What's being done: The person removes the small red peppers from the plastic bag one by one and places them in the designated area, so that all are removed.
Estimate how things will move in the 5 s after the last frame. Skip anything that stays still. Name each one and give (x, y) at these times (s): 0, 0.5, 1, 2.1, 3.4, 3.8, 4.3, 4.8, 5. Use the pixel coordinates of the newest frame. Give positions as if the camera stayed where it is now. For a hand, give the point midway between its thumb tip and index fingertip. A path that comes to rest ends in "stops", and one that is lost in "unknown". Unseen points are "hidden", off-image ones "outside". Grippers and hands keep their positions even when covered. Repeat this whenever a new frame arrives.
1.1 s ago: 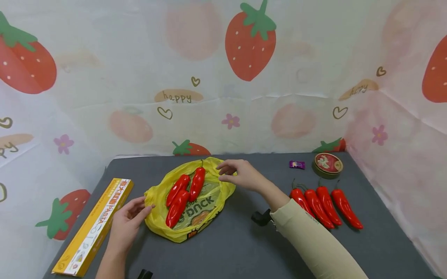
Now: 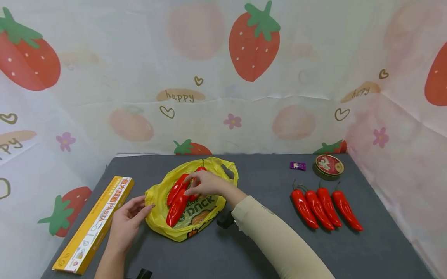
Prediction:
small red pepper: (177, 208) (178, 208) (177, 212) (184, 206) (246, 195) (263, 198) (283, 206) (292, 208) (293, 208)
right hand: (185, 186) (183, 192) (184, 195) (184, 186) (238, 173) (253, 178) (270, 185) (277, 187) (277, 188)

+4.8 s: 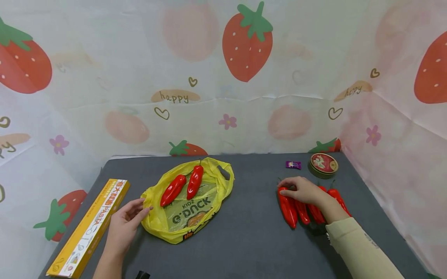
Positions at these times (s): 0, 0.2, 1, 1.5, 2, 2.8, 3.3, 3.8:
right hand: (273, 186) (273, 187) (261, 178) (236, 175) (216, 167) (192, 166) (194, 166) (191, 170)

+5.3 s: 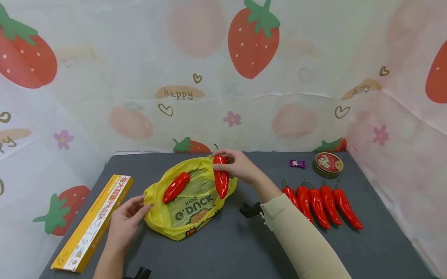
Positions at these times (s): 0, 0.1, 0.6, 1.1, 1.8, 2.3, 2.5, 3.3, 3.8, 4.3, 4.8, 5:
small red pepper: (221, 177) (225, 176) (249, 181) (264, 198) (277, 206) (280, 208) (280, 209) (278, 209) (281, 210) (276, 203) stops
right hand: (210, 160) (214, 160) (235, 163) (251, 178) (264, 185) (265, 187) (265, 187) (265, 186) (264, 192) (265, 187) (242, 178) (230, 176)

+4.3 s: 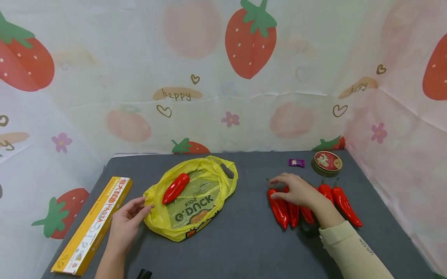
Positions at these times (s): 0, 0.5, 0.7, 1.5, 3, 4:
small red pepper: (176, 188) (176, 188) (176, 188) (176, 188) (174, 195) (192, 178)
right hand: (264, 187) (242, 178) (229, 176) (191, 166) (176, 179) (193, 161)

